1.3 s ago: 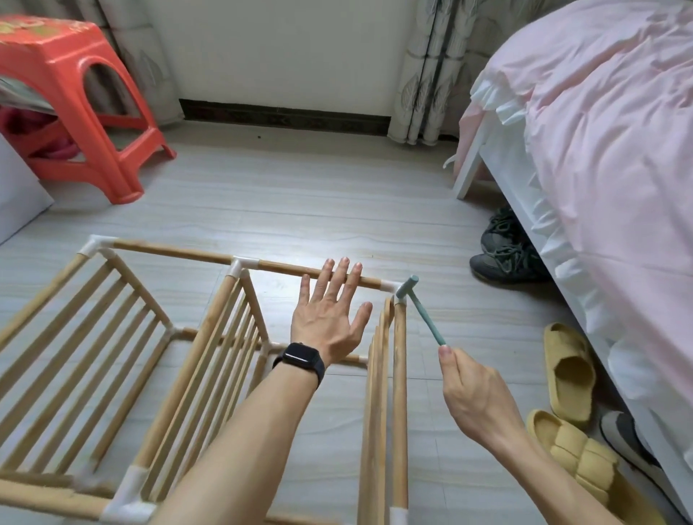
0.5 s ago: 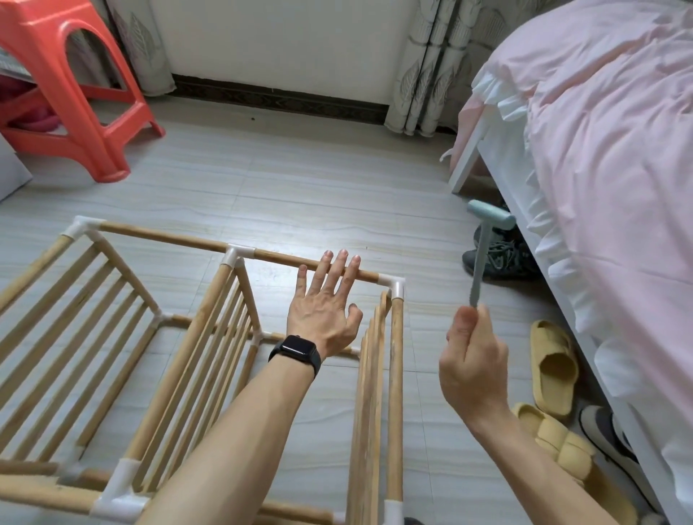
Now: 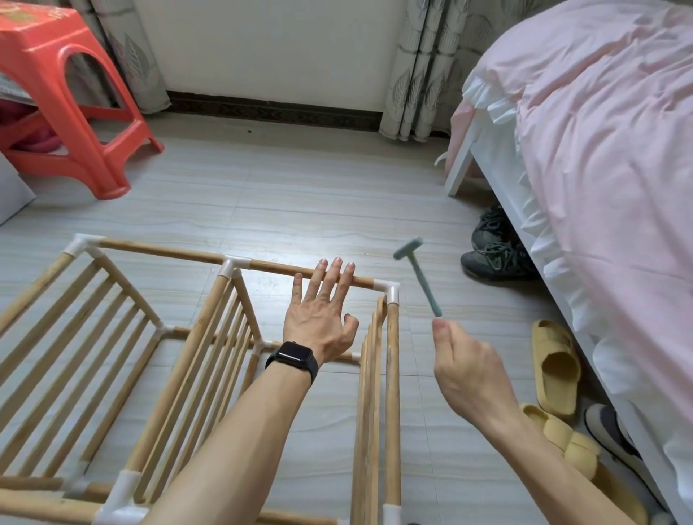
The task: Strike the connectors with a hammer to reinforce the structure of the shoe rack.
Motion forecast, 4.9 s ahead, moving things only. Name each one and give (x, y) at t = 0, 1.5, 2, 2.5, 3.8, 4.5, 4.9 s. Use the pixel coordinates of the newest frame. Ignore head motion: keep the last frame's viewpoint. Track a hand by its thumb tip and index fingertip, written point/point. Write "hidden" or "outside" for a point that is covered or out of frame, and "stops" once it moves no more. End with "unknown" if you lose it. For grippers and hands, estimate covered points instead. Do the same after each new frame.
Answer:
small green hammer: (421, 278) (423, 278) (451, 414) (439, 386) (417, 237) (455, 476) (444, 470)
wooden shoe rack: (204, 381) (204, 383) (176, 433) (159, 454) (212, 359) (196, 391) (202, 385)
left hand: (349, 310)/(348, 258) (347, 320)/(347, 262) (333, 514)/(309, 480) (268, 487)/(277, 468) (321, 281)/(322, 248) (368, 437)/(376, 395) (374, 424)/(374, 380)
right hand: (437, 319)/(436, 352) (427, 319)/(425, 345) (426, 453)/(428, 484) (387, 441)/(408, 462) (382, 273)/(398, 283) outside outside

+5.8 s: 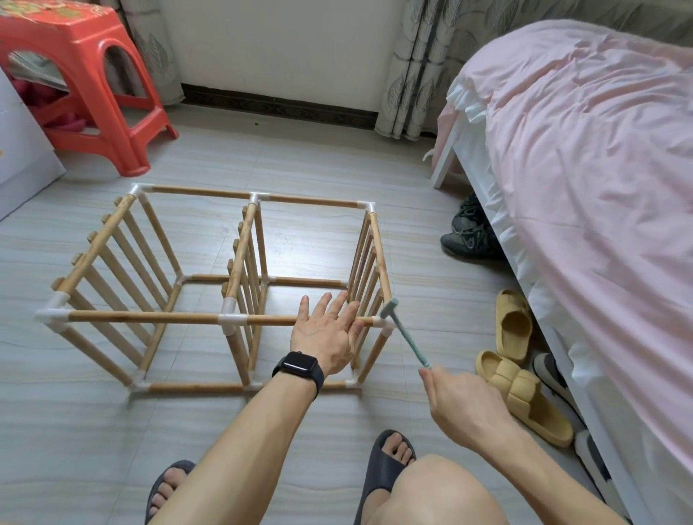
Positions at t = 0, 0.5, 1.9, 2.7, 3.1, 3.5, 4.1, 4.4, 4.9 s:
small green hammer: (406, 336) (471, 263) (481, 344) (453, 353) (415, 348) (455, 320) (401, 208) (422, 155) (388, 215)
wooden shoe rack: (240, 288) (241, 288) (248, 290) (257, 284) (262, 280) (261, 280) (260, 267) stops
left hand: (360, 317)/(357, 296) (361, 315)/(356, 294) (362, 317)/(361, 303) (369, 318)/(355, 315) (368, 315)/(358, 312) (372, 305)/(361, 289) (385, 251)/(381, 227) stops
right hand: (422, 356)/(428, 376) (468, 314)/(455, 338) (464, 364)/(451, 385) (441, 376)/(433, 398) (431, 371)/(428, 396) (454, 340)/(451, 365) (421, 218)/(414, 239) (422, 189)/(414, 208) (405, 216)/(405, 235)

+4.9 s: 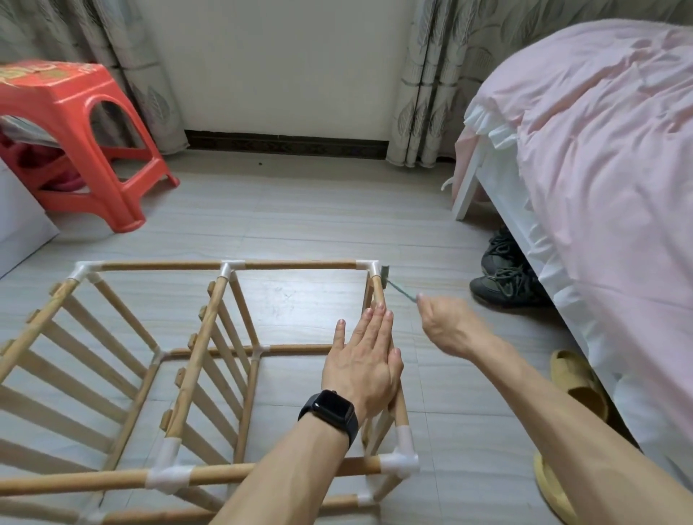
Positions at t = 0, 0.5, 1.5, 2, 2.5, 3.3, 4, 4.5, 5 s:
small green hammer: (398, 288) (422, 246) (471, 381) (451, 244) (412, 252) (464, 508) outside outside (464, 501)
wooden shoe rack: (214, 379) (215, 378) (172, 458) (216, 402) (227, 385) (186, 445) (182, 456) (185, 451) (185, 450)
left hand: (395, 346)/(389, 304) (393, 341)/(389, 304) (271, 428)/(289, 379) (305, 258)/(311, 246) (301, 258)/(304, 262) (367, 510)/(365, 437) stops
right hand: (422, 290)/(423, 314) (436, 273)/(432, 306) (421, 415)/(409, 429) (413, 284)/(413, 294) (383, 278)/(384, 285) outside outside outside outside

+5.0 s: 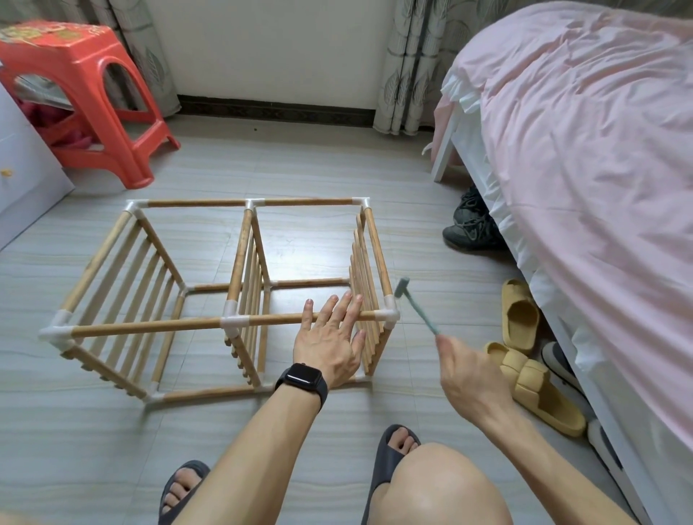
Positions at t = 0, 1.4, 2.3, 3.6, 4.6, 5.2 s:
small green hammer: (418, 310) (352, 271) (331, 232) (338, 249) (320, 273) (337, 232)
wooden shoe rack: (245, 292) (258, 290) (294, 259) stops
left hand: (361, 325)/(358, 290) (276, 298)/(279, 264) (273, 286)/(275, 268) (280, 276)/(280, 263) stops
right hand: (441, 334)/(439, 352) (372, 299)/(370, 322) (351, 248)/(349, 271) (345, 281)/(345, 308) (340, 287)/(347, 311) (338, 269)/(337, 296)

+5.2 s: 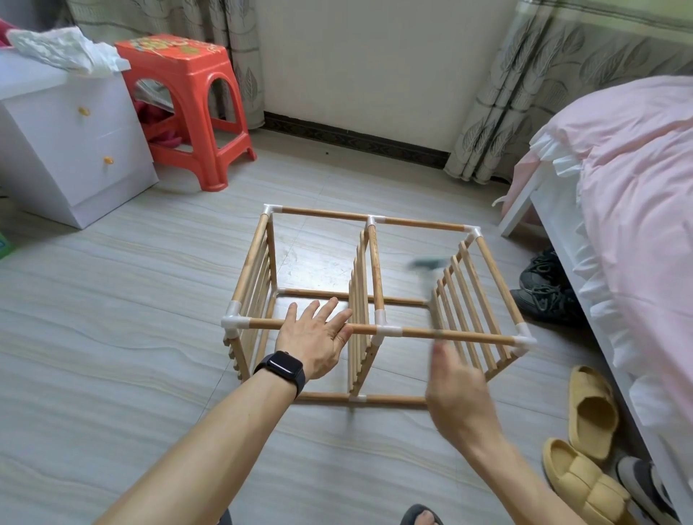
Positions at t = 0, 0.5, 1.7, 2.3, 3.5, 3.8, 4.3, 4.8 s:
small green hammer: (433, 298) (400, 317) (454, 306) (444, 303) (413, 342) (404, 302) (385, 283) (411, 235)
wooden shoe rack: (366, 303) (366, 304) (369, 306) (370, 305) (357, 391) (356, 376) (355, 373) (354, 370)
left hand: (350, 325)/(350, 304) (351, 324)/(350, 304) (352, 324)/(352, 305) (353, 325)/(351, 307) (326, 380)/(327, 366) (377, 329)/(371, 299) (375, 330)/(367, 294) (378, 330)/(368, 292)
right hand: (429, 341)/(419, 370) (416, 352)/(413, 380) (467, 356)/(456, 384) (455, 338)/(445, 370) (436, 366)/(431, 401) (430, 319)/(429, 352) (403, 301)/(407, 323) (423, 275)/(415, 298)

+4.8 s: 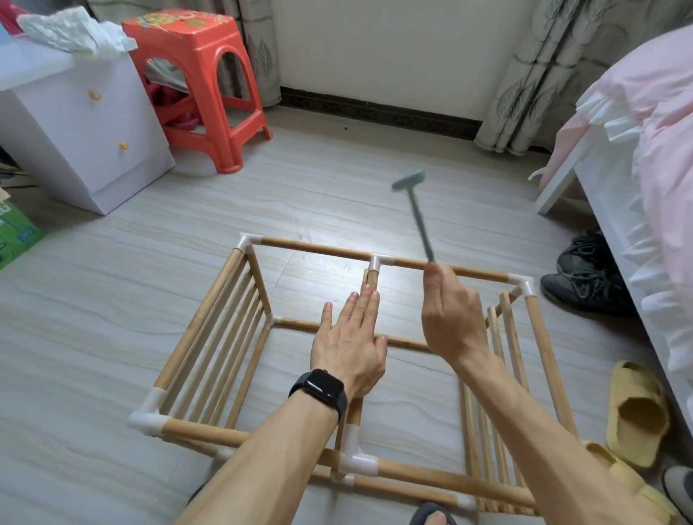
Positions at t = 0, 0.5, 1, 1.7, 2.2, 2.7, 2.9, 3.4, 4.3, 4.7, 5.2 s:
small green hammer: (419, 219) (405, 264) (402, 262) (431, 207) (399, 287) (453, 398) (452, 402) (469, 265) (423, 206) (427, 243) (390, 264)
wooden shoe rack: (355, 368) (357, 369) (358, 368) (359, 369) (359, 369) (355, 391) (353, 405) (353, 386) (363, 334) (362, 348) (360, 357)
left hand: (383, 326)/(372, 283) (384, 327)/(372, 283) (385, 330)/(373, 284) (387, 331)/(374, 285) (384, 331)/(373, 285) (363, 364)/(359, 333) (336, 456)/(332, 432) (335, 326)/(329, 313) (367, 227)/(358, 232) (372, 280)/(360, 255) (385, 323)/(368, 283)
right hand: (432, 266)/(424, 291) (426, 296)/(423, 314) (430, 283)/(427, 304) (441, 252)/(431, 280) (420, 301)/(423, 326) (477, 459)/(467, 487) (469, 458)/(465, 486) (484, 315)/(476, 345) (442, 230)/(443, 245) (445, 268)/(447, 300) (409, 284)/(414, 304)

